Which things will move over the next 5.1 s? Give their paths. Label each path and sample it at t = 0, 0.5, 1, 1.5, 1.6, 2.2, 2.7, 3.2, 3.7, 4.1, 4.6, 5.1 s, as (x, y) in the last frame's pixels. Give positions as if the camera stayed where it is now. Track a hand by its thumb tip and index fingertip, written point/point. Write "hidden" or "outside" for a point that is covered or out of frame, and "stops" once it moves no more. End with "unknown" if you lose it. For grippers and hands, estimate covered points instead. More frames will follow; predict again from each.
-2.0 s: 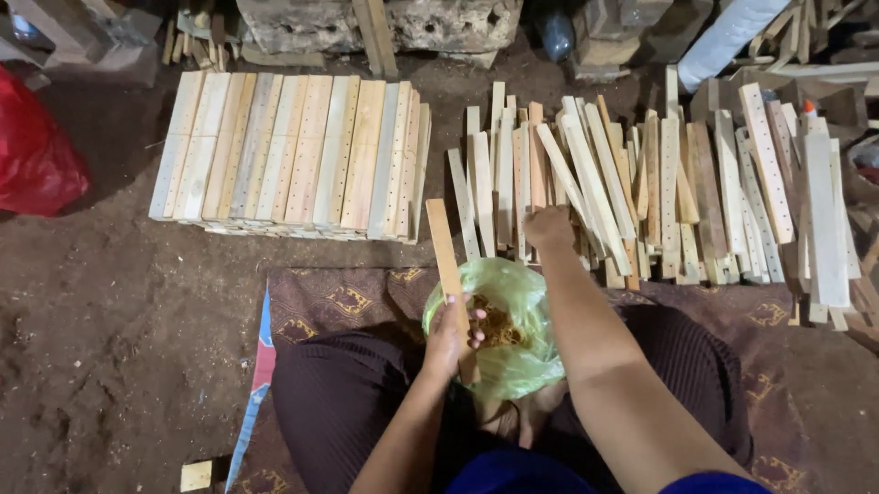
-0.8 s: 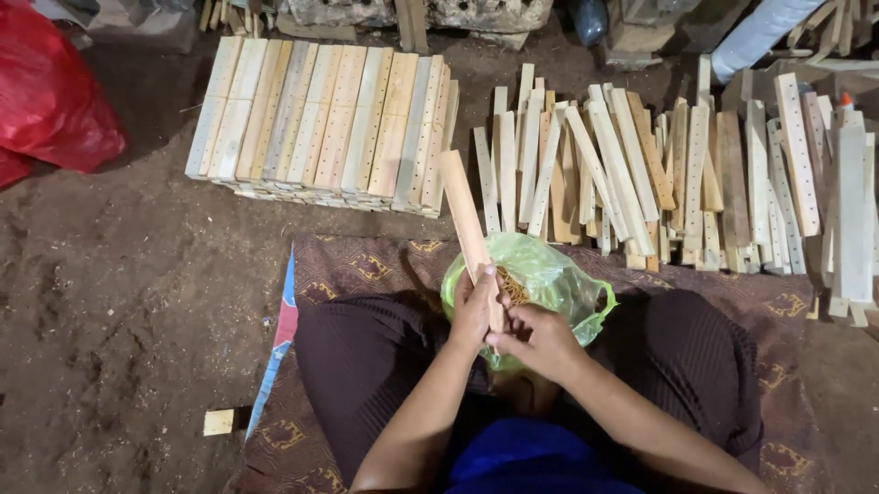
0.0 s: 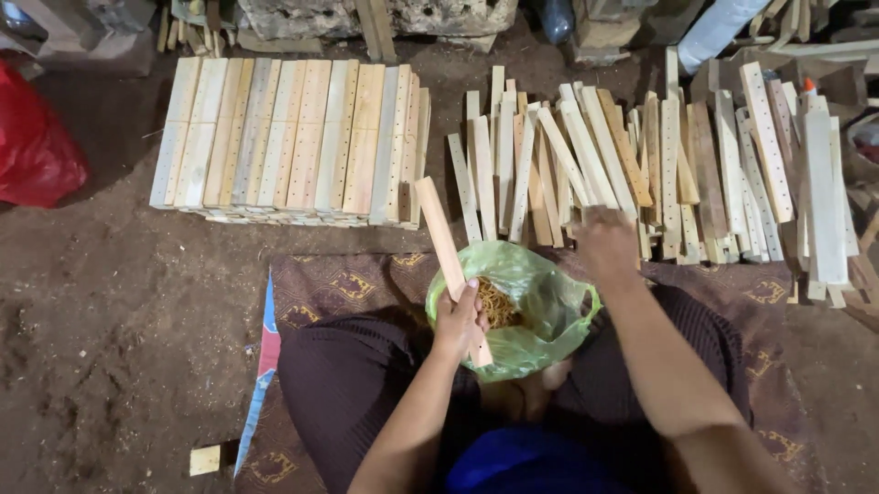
bundle of peach and pale wooden slats: (453, 272) (457, 272) (452, 262) (457, 265) (457, 265) (456, 262) (452, 264) (460, 265) (441, 278) (438, 274) stops
left hand: (472, 277)/(468, 289) (476, 278)/(470, 290) (473, 277)/(466, 281) (475, 278)/(467, 280) (477, 277)/(469, 280) (472, 273)/(471, 278) (473, 274)/(472, 280) (474, 279)/(474, 282) (455, 270)/(454, 268) (457, 273)/(456, 268) (447, 272)/(446, 268) (446, 271)/(446, 269)
right hand: (565, 227)/(582, 216) (608, 220)/(611, 236) (488, 311)/(488, 311) (512, 221)/(527, 217) (514, 225)/(533, 215) (485, 332)/(484, 299) (484, 322)/(496, 296) (485, 318)/(488, 324) (487, 321)/(486, 328) (543, 284)/(494, 305) (480, 319)/(471, 320) (474, 323)/(467, 326)

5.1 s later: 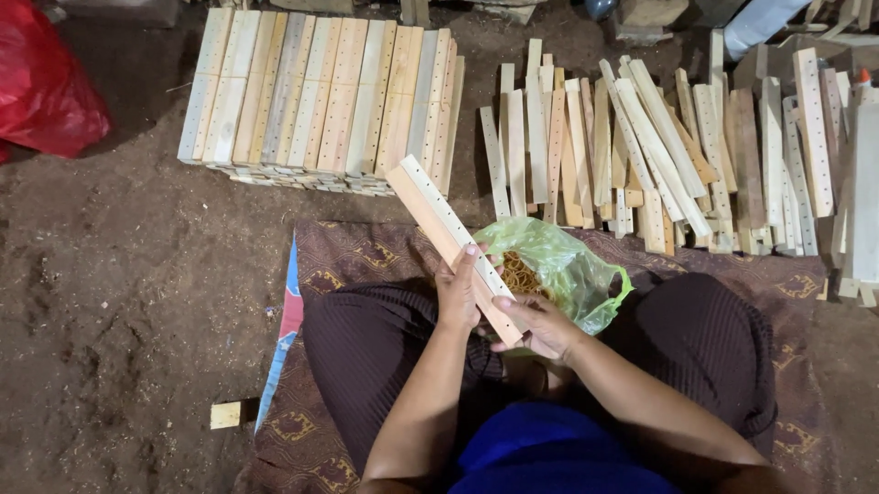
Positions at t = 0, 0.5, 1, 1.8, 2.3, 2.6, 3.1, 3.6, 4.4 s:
bundle of peach and pale wooden slats: (457, 252) (457, 256) (436, 256) (441, 257) (442, 256) (444, 253) (460, 256) (463, 260) (481, 268)
left hand: (472, 248)/(471, 246) (477, 250)/(472, 246) (446, 243)/(446, 239) (450, 244)/(448, 237) (451, 245)/(447, 237) (456, 246)/(449, 239) (483, 254)/(476, 251) (477, 251)/(476, 254) (492, 258)/(497, 257)
right hand: (498, 301)/(489, 305) (496, 314)/(487, 317) (537, 279)/(520, 284) (505, 302)/(505, 285) (506, 304)/(506, 288) (506, 305)/(507, 287) (500, 318)/(504, 306) (488, 320)/(501, 312) (550, 295)/(555, 297)

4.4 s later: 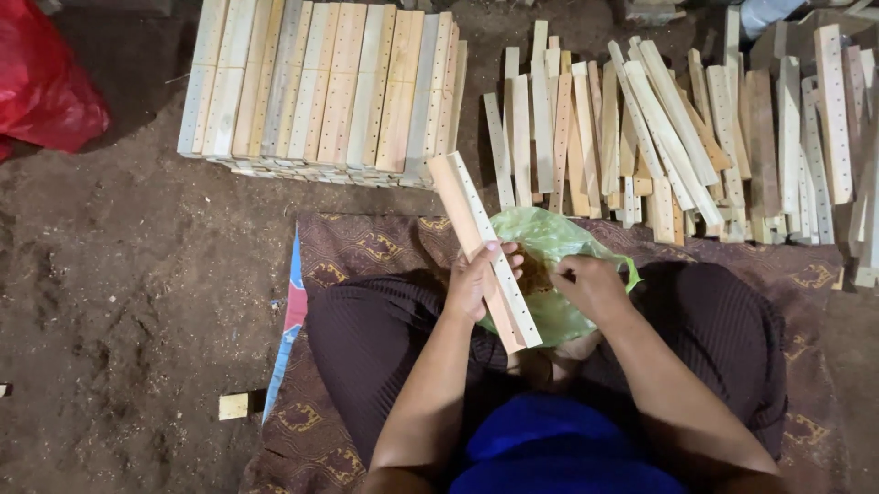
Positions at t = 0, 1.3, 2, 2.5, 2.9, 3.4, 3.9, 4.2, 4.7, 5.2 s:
bundle of peach and pale wooden slats: (483, 252) (508, 275) (537, 309) (532, 298) (494, 277) (518, 301) (526, 303) (566, 268) (566, 269) (557, 267)
left hand: (494, 242)/(499, 241) (524, 275)/(519, 267) (538, 332)/(529, 323) (535, 323)/(528, 315) (510, 283)/(505, 276) (527, 319)/(519, 307) (537, 328)/(527, 318) (526, 348)/(517, 331) stops
right hand: (554, 278)/(560, 280) (582, 242)/(584, 261) (558, 250)/(566, 203) (564, 268)/(567, 225) (577, 248)/(590, 277) (545, 208)/(550, 175) (556, 197)/(545, 165) (644, 155)/(625, 156) (600, 194)/(574, 203) (566, 215)/(548, 220)

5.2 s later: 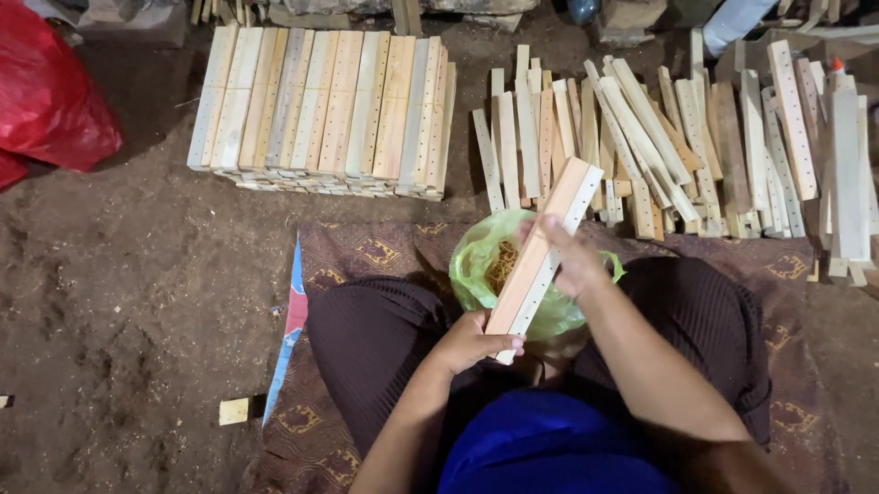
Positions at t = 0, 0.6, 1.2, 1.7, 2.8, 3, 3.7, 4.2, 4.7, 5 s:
bundle of peach and pale wooden slats: (544, 261) (541, 258) (532, 254) (522, 254) (195, 88) (186, 78) (201, 82) stops
bundle of whitish drilled wooden slats: hidden hidden hidden hidden hidden hidden hidden (516, 135) (524, 156) (452, 211)
left hand: (518, 344)/(512, 332) (520, 339)/(512, 328) (517, 337)/(510, 326) (510, 335)/(504, 324) (193, 158)/(190, 172) (181, 150)/(168, 164) (199, 220)/(208, 228) (238, 328)/(243, 323) (464, 218)/(460, 208) (469, 226)/(464, 220)
right hand: (552, 214)/(535, 221) (561, 220)/(526, 227) (557, 216)/(523, 224) (528, 238)/(533, 236) (206, 80)/(226, 62) (207, 74)/(214, 47) (260, 136)/(251, 96) (544, 211)/(549, 200) (524, 205)/(530, 203) (492, 268)/(488, 268)

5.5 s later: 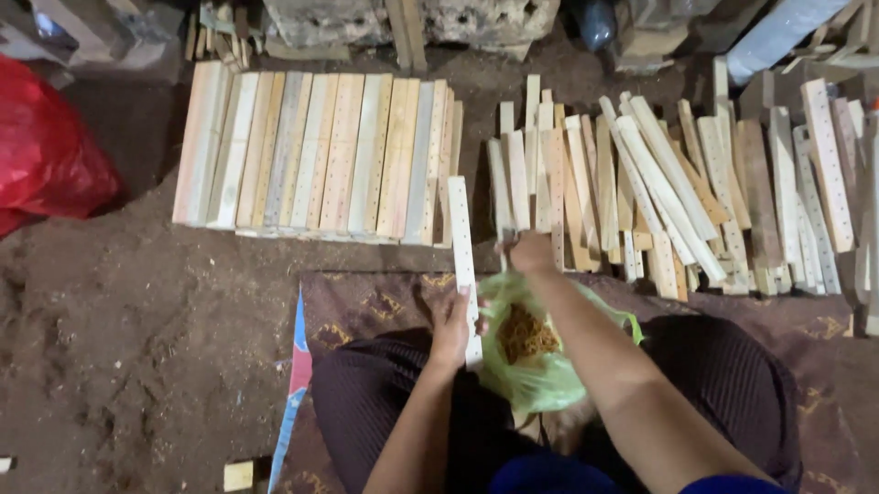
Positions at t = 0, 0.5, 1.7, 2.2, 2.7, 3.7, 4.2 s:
bundle of whitish drilled wooden slats: (464, 270) (499, 265) (481, 317) (488, 313) (524, 305) (533, 280) (529, 300)
pale drilled wooden slat: hidden hidden hidden hidden hidden (652, 210) (631, 203)
left hand: (462, 290)/(474, 288) (495, 293)/(505, 291) (513, 301)/(496, 286) (519, 304)/(505, 300) (552, 321)/(548, 346) (555, 302)/(540, 304) (555, 319)/(538, 317)
right hand: (501, 251)/(514, 254) (522, 351)/(538, 334) (541, 413)/(545, 376) (539, 415)/(547, 378) (631, 245)/(643, 232) (574, 366)/(574, 355) (621, 269)/(632, 268)

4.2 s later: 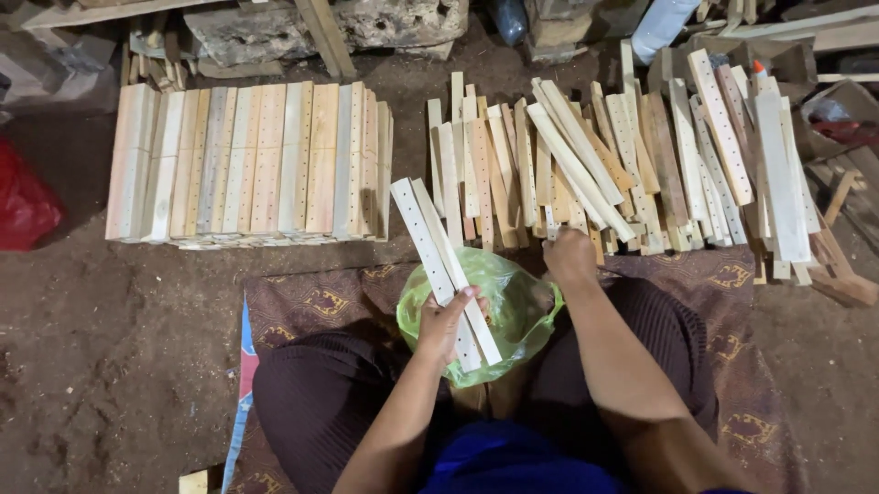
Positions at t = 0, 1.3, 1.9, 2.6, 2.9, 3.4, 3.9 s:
bundle of whitish drilled wooden slats: (445, 274) (426, 279) (448, 280) (445, 290) (451, 297) (449, 294) (440, 306)
pale drilled wooden slat: (545, 178) (444, 271) (463, 264) (452, 273) (456, 279) (490, 215) (495, 191)
left hand: (471, 289)/(460, 291) (437, 285)/(449, 286) (480, 293)/(480, 300) (446, 279)/(463, 284) (475, 289)/(463, 289) (447, 279)/(451, 284) (433, 287)/(440, 293)
right hand: (548, 242)/(558, 240) (500, 348)/(501, 323) (489, 358)/(496, 359) (479, 367)/(491, 365) (484, 369)/(494, 365) (514, 291)/(524, 286) (538, 210)/(544, 208)

